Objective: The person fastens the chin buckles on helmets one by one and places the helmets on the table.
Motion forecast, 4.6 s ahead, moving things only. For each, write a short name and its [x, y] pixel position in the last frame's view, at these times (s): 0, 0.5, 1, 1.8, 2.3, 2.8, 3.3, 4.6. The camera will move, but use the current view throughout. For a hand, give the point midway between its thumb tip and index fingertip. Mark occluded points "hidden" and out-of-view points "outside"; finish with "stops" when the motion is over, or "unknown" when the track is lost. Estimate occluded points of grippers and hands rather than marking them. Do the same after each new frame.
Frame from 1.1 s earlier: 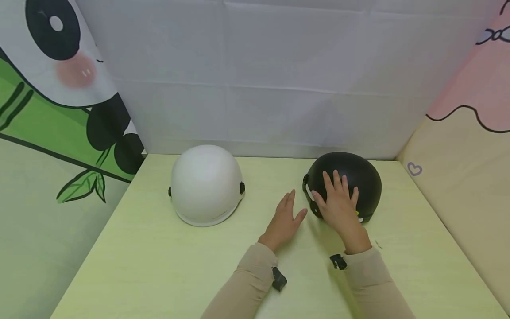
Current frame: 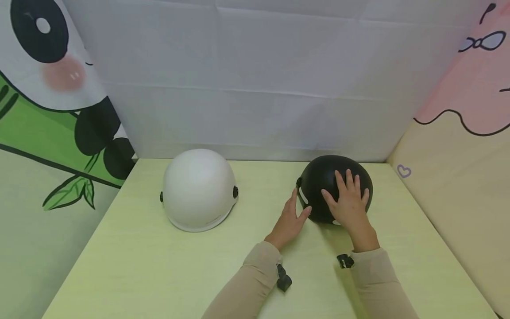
black helmet: [335, 189] [335, 189] [335, 189] [334, 190] [333, 189] [331, 189] [327, 184] [321, 182]
left hand: [295, 196] [298, 194] [300, 192] [305, 190] [307, 190] [308, 187] [310, 183] [314, 180]

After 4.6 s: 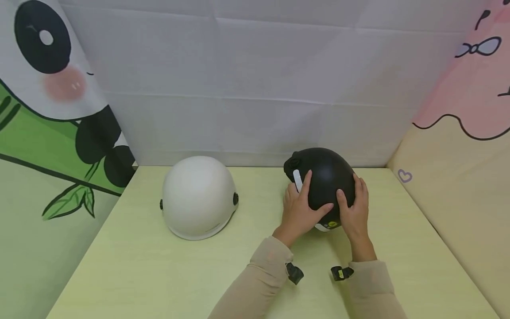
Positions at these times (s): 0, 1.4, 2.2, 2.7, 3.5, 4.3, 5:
black helmet: [321, 188] [311, 192] [311, 191] [310, 192] [311, 192] [315, 194] [317, 194]
left hand: [314, 187] [307, 197] [301, 198] [302, 200] [302, 202] [306, 205] [300, 207]
right hand: [337, 181] [331, 193] [331, 195] [331, 193] [319, 177] [309, 165] [315, 169]

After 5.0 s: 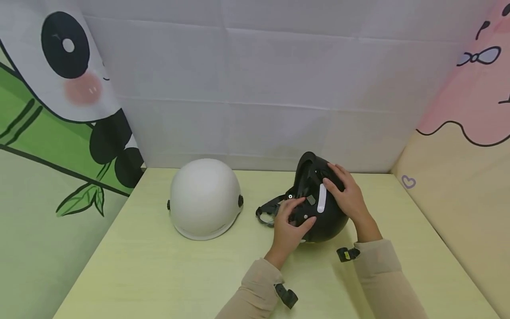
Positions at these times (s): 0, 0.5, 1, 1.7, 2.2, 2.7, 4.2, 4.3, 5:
black helmet: [320, 197] [322, 198] [321, 198] [324, 198] [326, 199] [327, 198] [317, 195] [313, 197] [304, 202]
left hand: [303, 208] [294, 211] [281, 205] [275, 207] [281, 212] [285, 211] [276, 211] [273, 213] [264, 218]
right hand: [319, 172] [327, 174] [332, 176] [341, 176] [347, 176] [347, 176] [334, 176] [332, 177] [329, 186]

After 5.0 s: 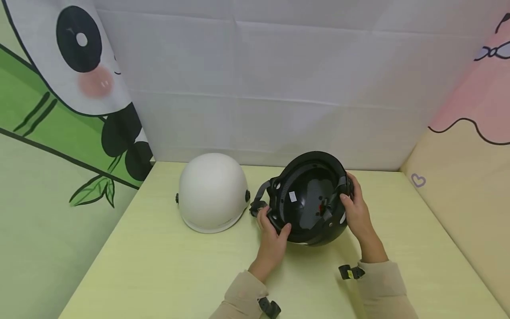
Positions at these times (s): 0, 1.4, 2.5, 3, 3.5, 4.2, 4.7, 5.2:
left hand: [271, 213] [274, 208] [283, 209] [286, 210] stops

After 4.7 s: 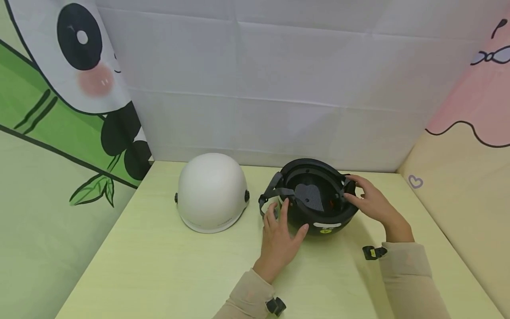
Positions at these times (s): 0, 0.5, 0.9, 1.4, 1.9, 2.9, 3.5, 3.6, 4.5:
left hand: [290, 210] [289, 210] [289, 210] [285, 211] [282, 210] [265, 206] [266, 210] [267, 212] [266, 219]
right hand: [337, 185] [335, 186] [335, 185] [334, 189] [333, 196] [331, 201] stops

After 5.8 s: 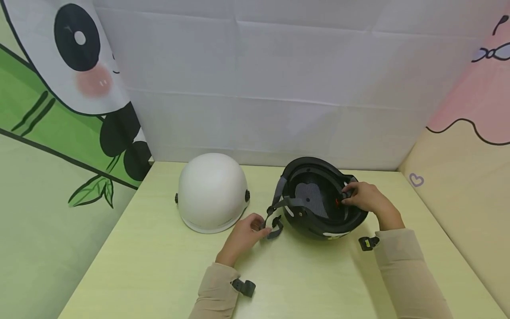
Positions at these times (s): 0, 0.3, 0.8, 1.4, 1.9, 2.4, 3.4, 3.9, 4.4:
left hand: [261, 226] [262, 226] [260, 216] [266, 212] [270, 215] [274, 215] [278, 215] [278, 215] [275, 212]

